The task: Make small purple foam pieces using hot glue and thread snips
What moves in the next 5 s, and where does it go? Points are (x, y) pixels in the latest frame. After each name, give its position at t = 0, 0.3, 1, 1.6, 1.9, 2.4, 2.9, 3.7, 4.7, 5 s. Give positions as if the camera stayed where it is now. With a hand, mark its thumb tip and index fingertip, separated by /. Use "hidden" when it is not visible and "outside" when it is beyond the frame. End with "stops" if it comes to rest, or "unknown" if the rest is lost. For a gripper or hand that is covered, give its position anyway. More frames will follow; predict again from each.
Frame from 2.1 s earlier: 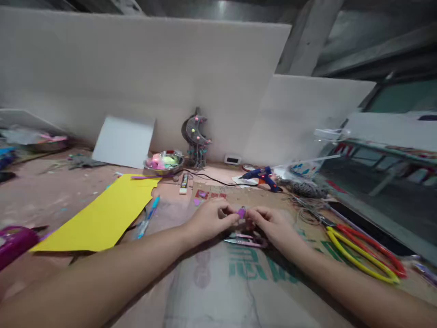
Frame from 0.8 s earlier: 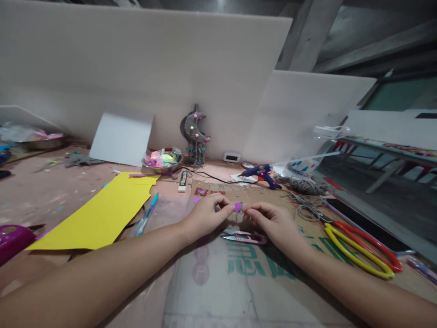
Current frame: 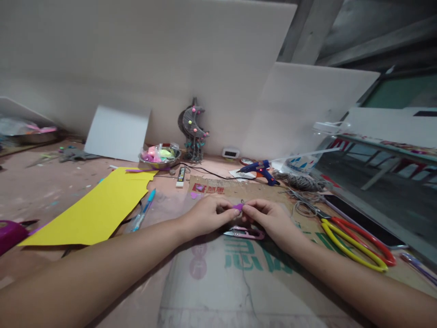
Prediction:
small purple foam piece with string: (238, 208) (237, 208) (234, 203) stops
pink thread snips: (244, 233) (244, 233) (244, 233) (245, 212) stops
left hand: (238, 212)/(238, 220) (237, 212)/(233, 219) (232, 202)/(229, 210) (231, 201)/(224, 210) stops
right hand: (242, 207)/(242, 214) (240, 208)/(242, 216) (244, 213)/(247, 221) (251, 220)/(243, 212) (250, 216)/(244, 206) stops

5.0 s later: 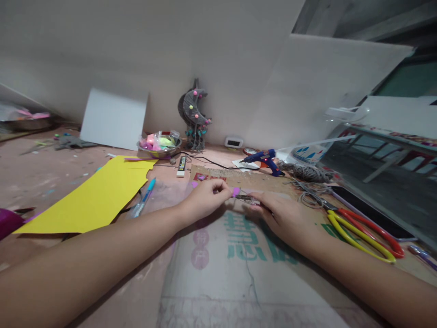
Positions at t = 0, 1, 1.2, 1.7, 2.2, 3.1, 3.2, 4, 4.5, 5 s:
small purple foam piece with string: (236, 191) (235, 191) (236, 191) (236, 192) (237, 191) (242, 196) (243, 197) (239, 192) (241, 199) (240, 197)
pink thread snips: (251, 200) (251, 200) (251, 200) (252, 201) (243, 227) (246, 228) stops
left hand: (235, 190)/(228, 199) (233, 190)/(227, 199) (233, 191)/(227, 199) (235, 191)/(227, 200) (234, 190)/(230, 198) (239, 197)/(235, 207) (240, 199)/(236, 207) (236, 194)/(235, 200) (238, 196)/(238, 203) (240, 199)/(235, 207)
right hand: (254, 206)/(247, 195) (254, 205)/(248, 195) (254, 207)/(247, 196) (254, 206)/(245, 196) (246, 227)/(240, 211) (246, 196)/(244, 207) (245, 198)/(242, 204) (252, 190)/(254, 202) (247, 196)/(246, 206) (246, 197)/(246, 206)

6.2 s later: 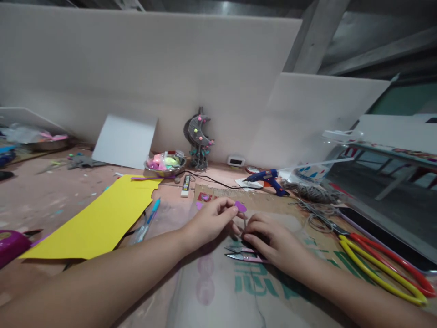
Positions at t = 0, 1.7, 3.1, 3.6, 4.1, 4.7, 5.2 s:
small purple foam piece with string: (240, 208) (231, 202) (232, 204) (233, 204) (232, 202) (233, 205) (234, 208)
blue hot glue gun: (266, 177) (285, 201) hidden (278, 219) stops
left hand: (242, 208)/(240, 212) (231, 203)/(228, 210) (232, 205)/(229, 212) (232, 205)/(229, 212) (232, 204)/(229, 212) (234, 204)/(231, 213) (236, 206)/(233, 215)
right hand: (246, 235)/(245, 244) (273, 209)/(272, 211) unknown

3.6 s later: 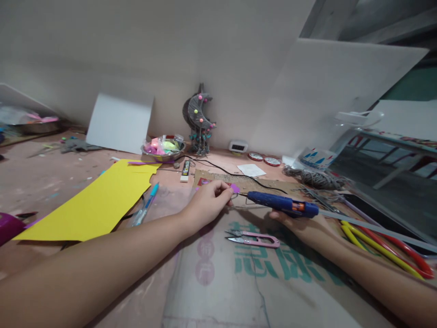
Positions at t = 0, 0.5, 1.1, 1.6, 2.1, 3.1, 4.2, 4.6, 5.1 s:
blue hot glue gun: (283, 204) (283, 202) (285, 202) (285, 202) (285, 203) (285, 203) (268, 160) (268, 160) (285, 150)
right hand: (271, 209)/(273, 213) (271, 211)/(274, 215) (275, 207)/(277, 212) (274, 208)/(276, 212) (273, 209)/(276, 213) (273, 209)/(279, 215) (266, 166)/(270, 169) (267, 167)/(271, 170) (282, 156)/(279, 166)

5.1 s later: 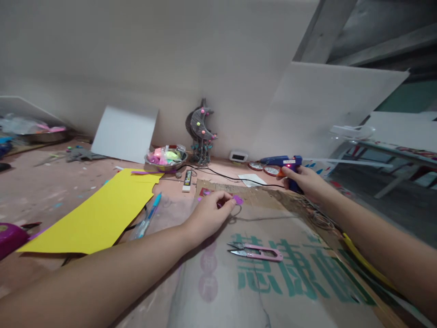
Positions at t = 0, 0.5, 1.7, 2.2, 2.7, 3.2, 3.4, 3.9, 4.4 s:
small purple foam piece with string: (238, 200) (240, 201) (238, 199) (238, 197) (242, 208) (244, 212) (238, 201) (243, 205) (242, 205)
blue hot glue gun: (284, 162) hidden (256, 170) stops
left hand: (236, 200)/(236, 206) (237, 201)/(237, 207) (236, 199)/(236, 205) (235, 199)/(236, 203) (239, 209)/(237, 214) (241, 212)/(240, 219) (238, 202)/(235, 210) (245, 209)/(239, 216) (244, 210)/(238, 218)

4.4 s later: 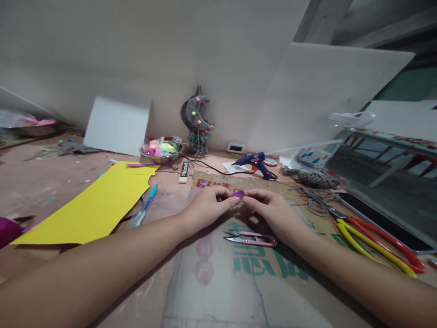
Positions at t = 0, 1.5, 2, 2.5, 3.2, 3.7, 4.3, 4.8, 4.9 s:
left hand: (240, 198)/(235, 206) (239, 194)/(242, 198) (241, 197)/(237, 205) (241, 203)/(238, 208) (242, 201)/(236, 206) (238, 194)/(240, 196) (241, 200)/(238, 205) stops
right hand: (241, 198)/(240, 198) (244, 195)/(245, 200) (250, 188)/(245, 192) (245, 196)/(244, 197) (246, 192)/(245, 198) (243, 195)/(244, 200) (251, 188)/(244, 198) (243, 197)/(241, 196) (243, 198)/(241, 198)

